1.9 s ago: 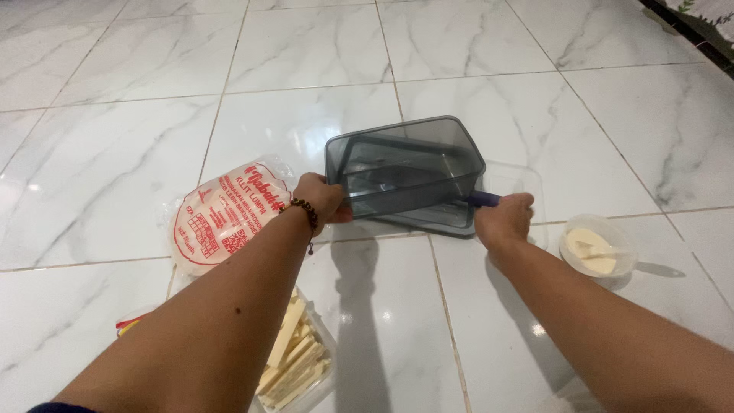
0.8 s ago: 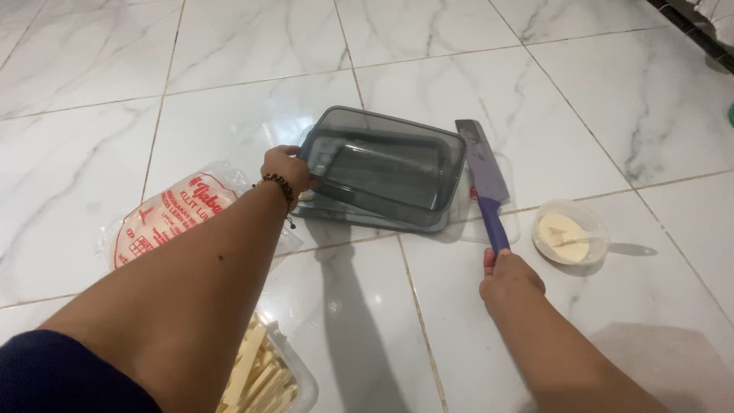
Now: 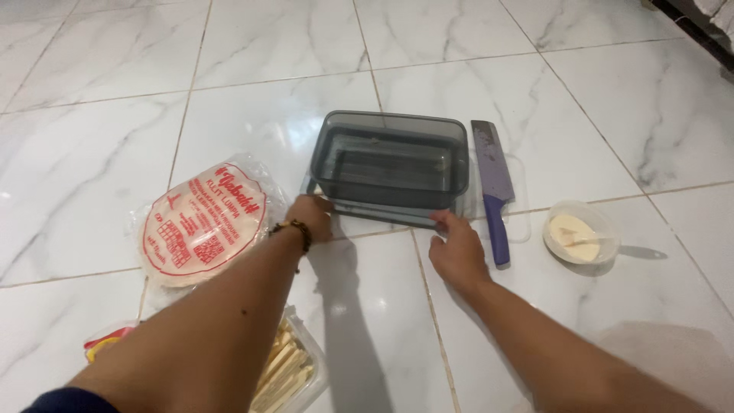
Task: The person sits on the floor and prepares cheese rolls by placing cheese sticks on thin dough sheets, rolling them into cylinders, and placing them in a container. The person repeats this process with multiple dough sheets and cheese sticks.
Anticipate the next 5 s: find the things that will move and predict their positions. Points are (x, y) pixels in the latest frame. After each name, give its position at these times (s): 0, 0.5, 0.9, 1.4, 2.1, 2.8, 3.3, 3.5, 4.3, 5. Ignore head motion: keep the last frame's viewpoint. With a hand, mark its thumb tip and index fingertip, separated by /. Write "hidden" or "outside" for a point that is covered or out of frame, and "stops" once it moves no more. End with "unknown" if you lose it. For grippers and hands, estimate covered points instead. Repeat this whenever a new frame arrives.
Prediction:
clear plastic bag with red print: (206, 224) (206, 224) (206, 224) (206, 224) (206, 224) (208, 224) (197, 225) (205, 226) (197, 202) (442, 373)
stack of round dough sheets: (204, 226) (204, 226) (204, 226) (204, 226) (204, 226) (206, 227) (195, 228) (203, 227) (194, 206) (442, 378)
clear tray of cheese sticks: (284, 365) (284, 365) (227, 353) (202, 361) (206, 393) stops
left hand: (329, 221)/(335, 208) (324, 300)/(330, 274) (312, 352)/(316, 332) (285, 412)/(286, 340) (278, 247)/(278, 252) (265, 213)/(268, 225) (250, 202)/(258, 210) (247, 204)/(255, 210) (207, 193)/(217, 188) (393, 356)/(398, 327)
right hand: (434, 238)/(432, 214) (407, 267)/(410, 244) (362, 317)/(362, 297) (364, 336)/(364, 312) (360, 311)/(363, 287) (380, 288)/(380, 269) (405, 291)/(407, 271) (415, 290)/(416, 272) (393, 296)/(397, 271) (458, 329)/(424, 312)

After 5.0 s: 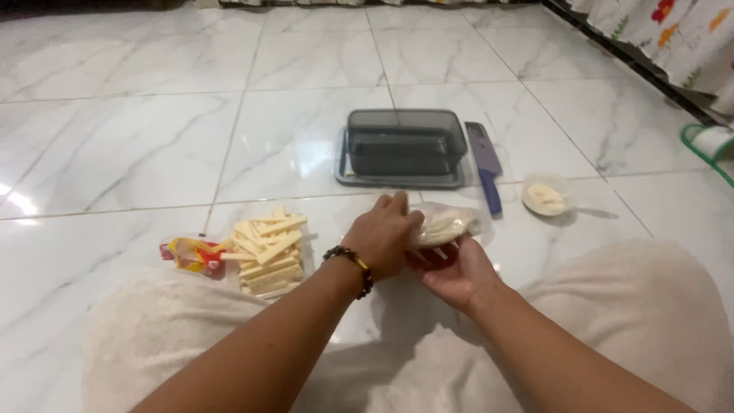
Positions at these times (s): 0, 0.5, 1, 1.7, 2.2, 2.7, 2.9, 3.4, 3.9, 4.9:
clear plastic bag with red print: (438, 226) (412, 248) (397, 240) (405, 239) (409, 240) (401, 255) (403, 260) (424, 267) (442, 258) (428, 242)
stack of round dough sheets: (438, 227) (417, 248) (399, 240) (414, 233) (410, 235) (409, 238) (404, 242) (424, 270) (442, 262) (404, 233)
left hand: (401, 245)/(406, 225) (366, 242)/(346, 194) (329, 214)/(314, 204) (339, 218)/(330, 232) (318, 198)/(315, 185) (315, 236)/(317, 236) (340, 231)/(341, 236) (367, 235)/(367, 245) (355, 212)/(384, 256) (410, 257)/(408, 251)
right hand: (449, 224)/(424, 223) (408, 277)/(426, 237) (397, 294)/(399, 244) (453, 268)/(458, 236) (399, 257)/(393, 273) (425, 249)/(425, 262) (422, 243)/(456, 225) (424, 210)/(409, 211) (431, 179)/(408, 199) (498, 206)/(495, 228)

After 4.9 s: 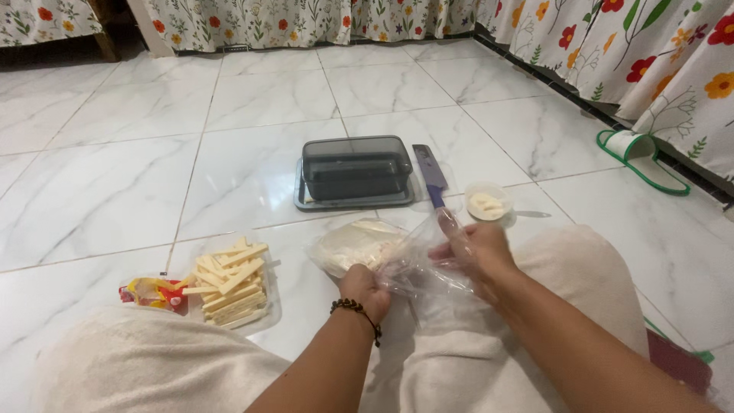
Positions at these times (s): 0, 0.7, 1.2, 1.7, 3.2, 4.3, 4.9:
clear plastic bag with red print: (384, 255) (383, 260) (380, 260) (380, 280) (401, 238) (414, 235) (442, 257)
stack of round dough sheets: (361, 249) (365, 250) (363, 254) (365, 270) (389, 256) (407, 257) (441, 273)
left hand: (375, 272)/(374, 267) (369, 287)/(370, 269) (363, 292)/(365, 285) (411, 251)/(380, 253) (403, 199)/(406, 201) (402, 167)/(402, 167) (435, 187)/(450, 188)
right hand: (443, 217)/(445, 237) (403, 282)/(387, 286) (392, 281)/(385, 278) (416, 290)/(411, 289) (444, 264)/(401, 224) (450, 219)/(444, 219) (468, 207)/(460, 209)

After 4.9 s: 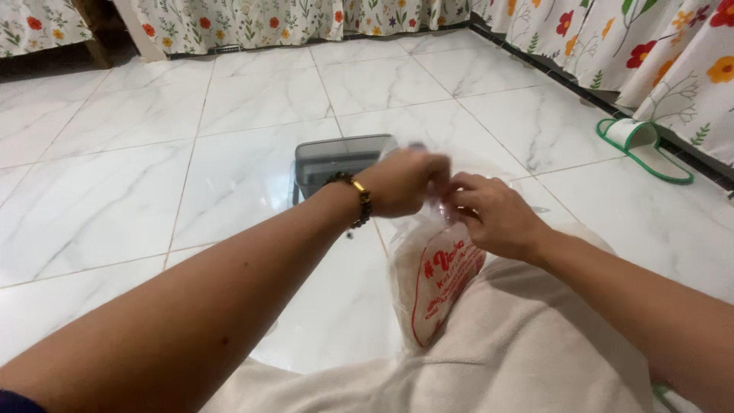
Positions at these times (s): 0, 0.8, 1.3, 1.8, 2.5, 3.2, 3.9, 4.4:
clear plastic bag with red print: (434, 264) (425, 265) (405, 276) (419, 283) (406, 280) (370, 262) (387, 278) (399, 286)
stack of round dough sheets: (434, 281) (425, 283) (403, 291) (416, 297) (404, 292) (366, 276) (378, 290) (384, 291)
left hand: (424, 192)/(439, 192) (413, 248)/(417, 220) (374, 243)/(356, 226) (414, 242)/(405, 192) (387, 213)/(399, 215) (368, 193)/(360, 190) (418, 186)/(420, 197) (333, 231)/(329, 252)
right hand: (458, 211)/(450, 213) (415, 236)/(420, 230) (417, 280)/(441, 263) (430, 270)/(438, 259) (409, 249)/(410, 250) (400, 214)/(386, 216) (378, 262)/(371, 264) (400, 271)/(398, 271)

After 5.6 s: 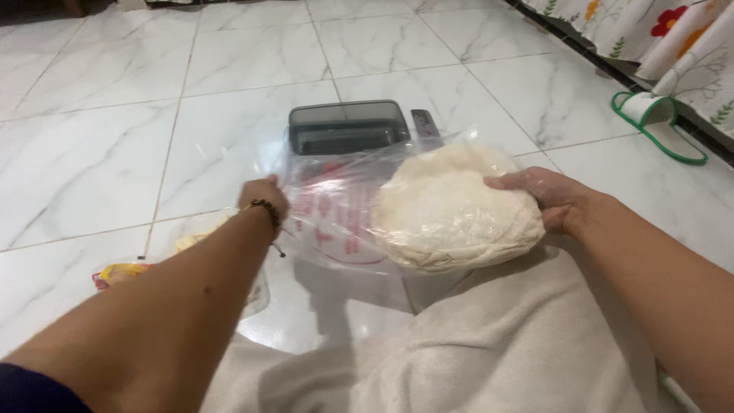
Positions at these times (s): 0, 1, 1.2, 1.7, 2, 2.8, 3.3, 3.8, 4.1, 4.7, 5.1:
clear plastic bag with red print: (356, 212) (360, 255) (357, 267) (373, 275) (381, 255) (383, 254) (384, 252) (390, 252) stops
stack of round dough sheets: (456, 210) (438, 150) (390, 182) (343, 226) (355, 253) stops
left hand: (271, 184)/(273, 185) (344, 282)/(330, 261) (331, 286)/(332, 267) (263, 237)/(300, 242) (322, 264)/(293, 264) (304, 308)/(297, 283) (295, 303)/(310, 278) (332, 244)/(320, 224) (373, 218)/(352, 197) (353, 212)/(330, 201) (355, 212)/(331, 198)
right hand: (492, 183)/(487, 192) (453, 132)/(467, 114) (408, 160)/(420, 143) (368, 206)/(370, 201) (382, 243)/(390, 227) (414, 324)/(428, 305) (413, 318)/(417, 296) (417, 259)/(422, 227) (410, 231)/(413, 202) (408, 218)/(412, 184) (406, 221)/(432, 186)

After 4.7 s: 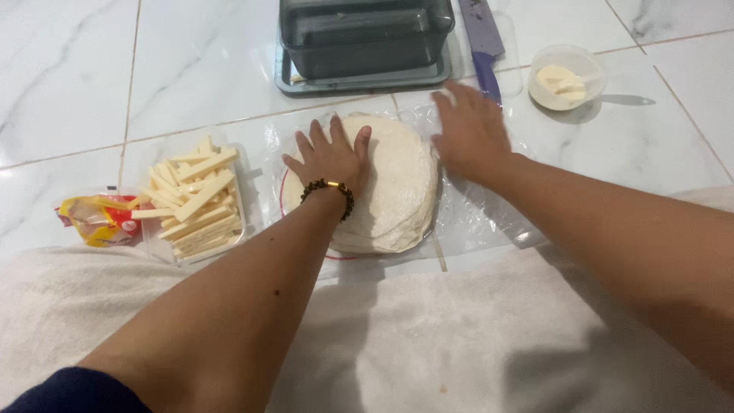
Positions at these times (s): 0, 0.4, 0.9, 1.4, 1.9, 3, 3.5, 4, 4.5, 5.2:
small plastic bowl of paste with spoon: (565, 79) (565, 79) (565, 79) (573, 92) (585, 95) (487, 147) stops
single thin dough sheet: hidden hidden hidden hidden hidden hidden hidden (368, 179) (354, 173) (356, 154)
left hand: (364, 133)/(334, 117) (365, 133)/(334, 114) (475, 119)/(460, 91) (517, 175)/(492, 135) (508, 166)/(489, 128) (328, 180)/(305, 156) (304, 207)/(292, 196) (317, 213)/(304, 202) (303, 198)/(305, 203) (319, 147)/(345, 157)
right hand: (435, 140)/(442, 93) (431, 143)/(468, 94) (565, 91)/(564, 88) (568, 106)/(570, 114) (588, 123)/(603, 116) (394, 190)/(397, 156) (368, 224)/(364, 190) (356, 242)/(351, 197) (366, 185)/(371, 185) (364, 197)/(368, 162)

